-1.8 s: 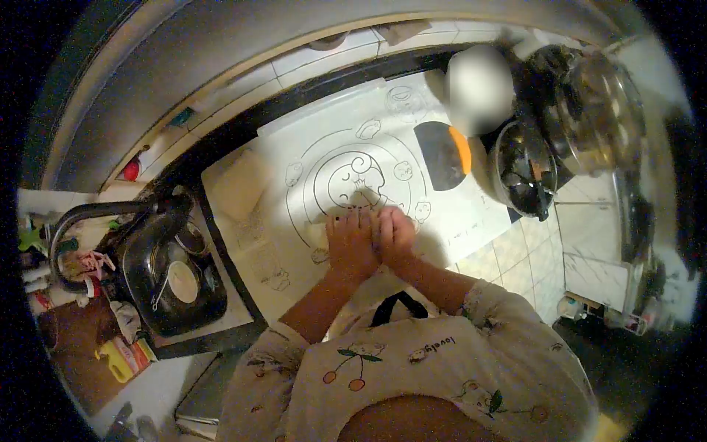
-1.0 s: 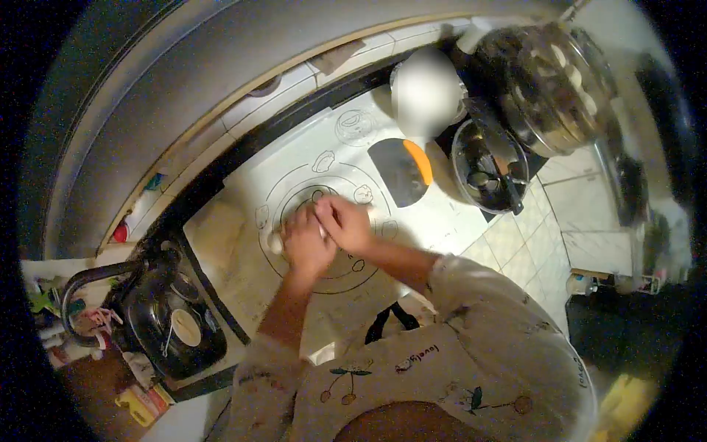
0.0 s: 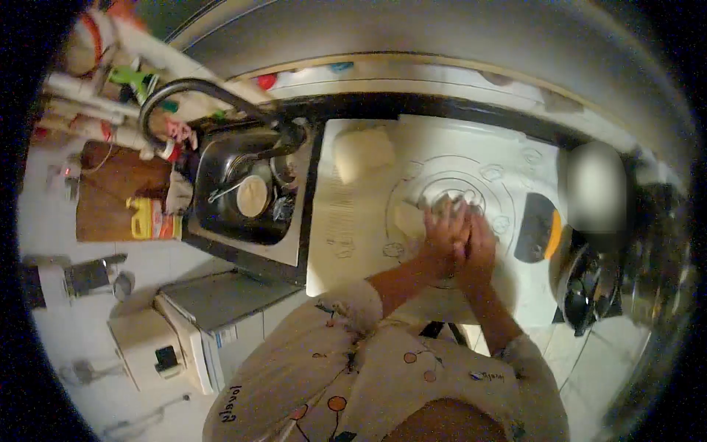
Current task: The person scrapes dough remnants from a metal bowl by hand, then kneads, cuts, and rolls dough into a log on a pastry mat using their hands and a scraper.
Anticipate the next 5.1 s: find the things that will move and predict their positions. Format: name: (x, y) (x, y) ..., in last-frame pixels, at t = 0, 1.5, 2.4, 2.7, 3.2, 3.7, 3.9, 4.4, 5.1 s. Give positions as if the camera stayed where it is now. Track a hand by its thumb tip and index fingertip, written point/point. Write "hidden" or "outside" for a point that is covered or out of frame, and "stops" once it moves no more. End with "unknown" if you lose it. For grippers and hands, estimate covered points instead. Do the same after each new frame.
piece of white dough: (436, 224) (451, 213) (465, 241) (447, 253) (448, 233) (427, 234) (434, 222) (417, 227) (411, 226)
left hand: (470, 245)/(471, 216) (449, 178)/(440, 152) (442, 254)/(437, 235) (440, 268)/(439, 245) (431, 280)/(427, 258) (420, 280)/(418, 253) (421, 270)/(416, 251) (415, 269)/(414, 257) (415, 255)/(412, 250)
right hand: (458, 244)/(476, 219) (453, 172)/(471, 152) (505, 213)/(500, 220) (455, 236)/(461, 233) (471, 183)/(480, 179) (444, 204)/(449, 211) (460, 157)/(468, 162) (423, 202)/(431, 209) (418, 215)/(424, 222)

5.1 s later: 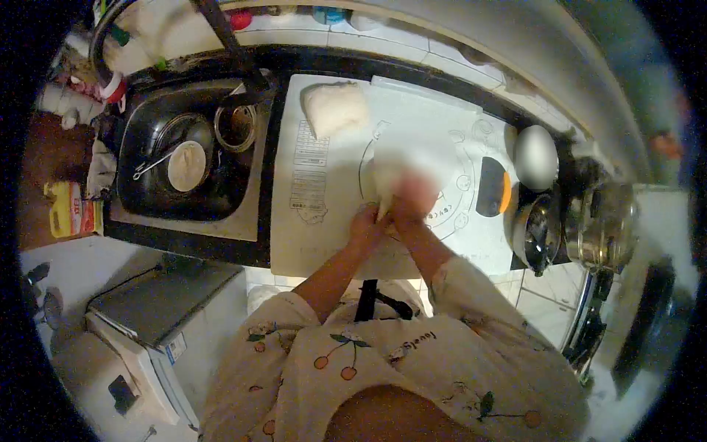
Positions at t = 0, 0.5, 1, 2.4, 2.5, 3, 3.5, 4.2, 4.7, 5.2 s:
piece of white dough: (387, 186) (378, 209) (382, 171) (414, 175) (414, 169) (425, 189) (429, 185) (445, 204) (409, 186) (408, 214)
left hand: (390, 216)/(384, 212) (386, 209)/(386, 205) (377, 201)/(383, 196) (411, 208)/(403, 186) (418, 199)/(401, 179) (418, 199)/(422, 178) (423, 202)/(420, 178) (437, 218)/(440, 197) (414, 202)/(395, 183) (408, 218)/(411, 200)
right hand: (401, 173)/(404, 181) (377, 202)/(389, 191) (385, 143)/(392, 141) (429, 161)/(426, 159) (433, 146)/(429, 145) (440, 179)/(436, 172) (456, 154)/(445, 156) (464, 165)/(435, 178) (427, 162)/(425, 169) (417, 200)/(417, 195)

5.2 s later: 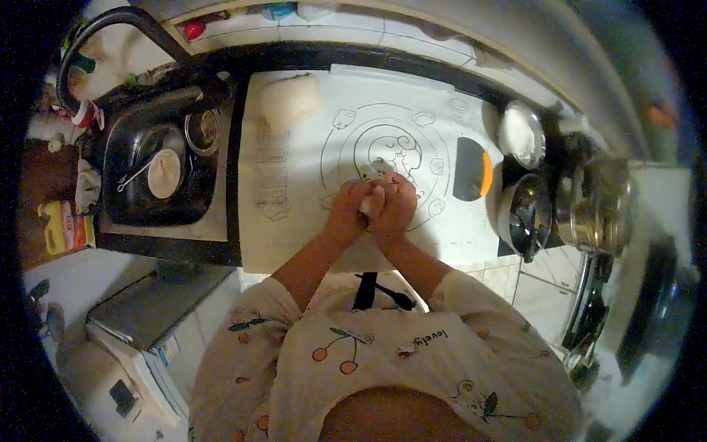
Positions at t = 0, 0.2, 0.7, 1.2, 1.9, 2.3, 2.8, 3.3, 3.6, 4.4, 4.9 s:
piece of white dough: (370, 203) (364, 180) (391, 215) (381, 165) (378, 162) (379, 199) (391, 199) (380, 159) (394, 203) (378, 198) (383, 199)
left hand: (372, 208)/(373, 188) (368, 188)/(357, 169) (391, 228)/(394, 202) (394, 183)/(371, 164) (384, 183)/(361, 165) (379, 204)/(377, 191) (384, 207)/(378, 185) (392, 183)/(367, 162) (395, 217)/(388, 198) (373, 206)/(368, 184) (377, 213)/(382, 188)
right hand: (377, 189)/(379, 183) (378, 168)/(374, 166) (395, 196)/(397, 186) (402, 134)/(391, 148) (398, 139)/(393, 146) (379, 190)/(384, 184) (392, 163)/(389, 164) (395, 132)/(396, 145) (390, 199)/(391, 184) (378, 190)/(386, 181) (380, 179)/(389, 168)

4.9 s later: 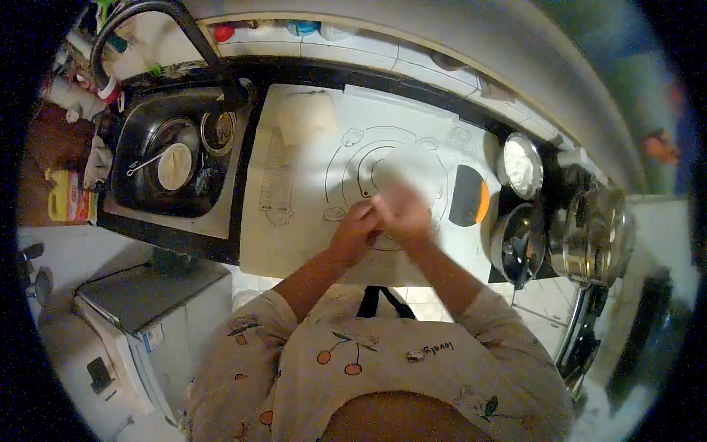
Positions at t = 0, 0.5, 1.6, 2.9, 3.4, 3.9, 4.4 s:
piece of white dough: (381, 214) (389, 202) (385, 171) (374, 209) (394, 169) (376, 216) (393, 180)
left hand: (374, 228)/(381, 204) (383, 220)/(380, 189) (398, 173)/(399, 146) (400, 224)/(408, 192) (414, 167)/(422, 127) (397, 221)/(404, 196) (414, 154)/(416, 117)
right hand: (380, 195)/(389, 186) (407, 186)/(394, 184) (404, 160)/(403, 160) (382, 202)/(404, 177) (403, 131)/(423, 116) (379, 224)/(404, 199) (398, 132)/(419, 123)

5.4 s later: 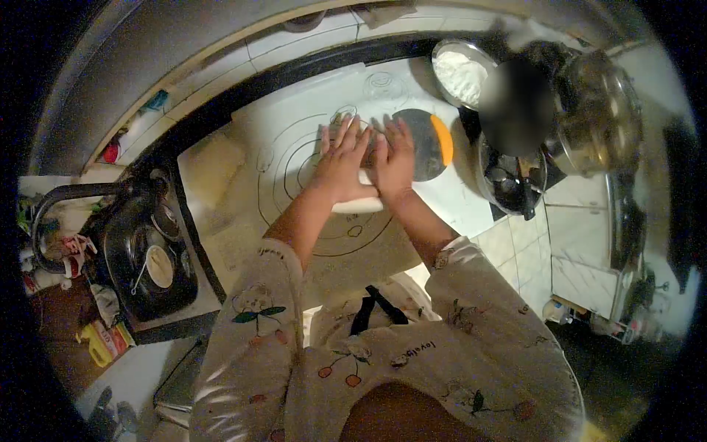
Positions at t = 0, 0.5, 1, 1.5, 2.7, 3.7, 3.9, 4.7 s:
piece of white dough: (359, 196) (370, 246) (372, 206) (373, 191) (379, 193) (379, 202) (366, 185) (310, 162)
gray dough scraper with orange handle: (425, 144) (416, 138) (490, 121) (518, 153) stops
left hand: (379, 188)/(367, 127) (389, 265)/(367, 234) (396, 201)/(372, 167) (390, 155)/(366, 124) (399, 242)/(395, 207) (396, 223)/(388, 192) (375, 181)/(364, 156) (333, 137)/(302, 102)
right hand: (378, 141)/(394, 122) (424, 142)/(437, 133) (507, 117)/(513, 108) (534, 156)/(547, 149) (391, 235)/(397, 202) (384, 216)/(390, 189) (375, 162)/(371, 144) (288, 131)/(299, 96)

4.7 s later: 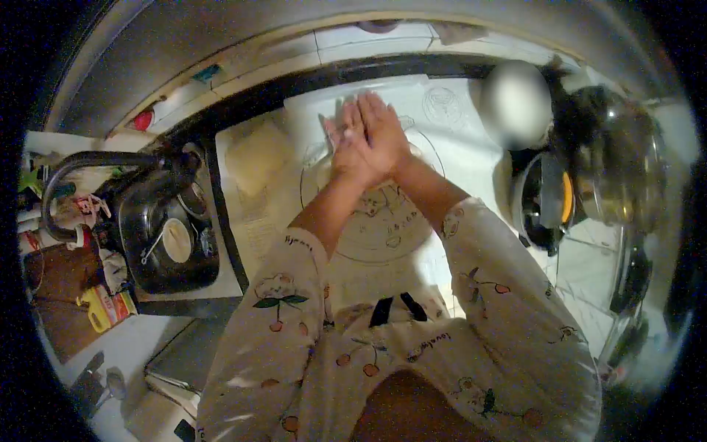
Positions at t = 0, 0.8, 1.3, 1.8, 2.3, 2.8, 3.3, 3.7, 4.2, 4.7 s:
piece of white dough: (365, 168) (365, 176) (377, 206) (378, 229) (384, 168) (383, 231) (380, 165) (379, 228) (380, 186) (372, 231)
left hand: (390, 146)/(364, 105) (361, 130)/(346, 102) (381, 223)/(362, 181) (392, 281)/(381, 244) (397, 139)/(381, 99) (386, 269)/(380, 232) (389, 143)/(375, 104) (387, 279)/(381, 244) (388, 154)/(374, 122) (379, 254)/(373, 216)
right hand: (349, 134)/(363, 98) (357, 128)/(376, 104) (380, 219)/(385, 185) (380, 266)/(392, 233) (347, 115)/(374, 86) (359, 269)/(370, 234) (356, 122)/(382, 95) (372, 273)/(382, 235) (371, 142)/(387, 113) (370, 253)/(382, 216)

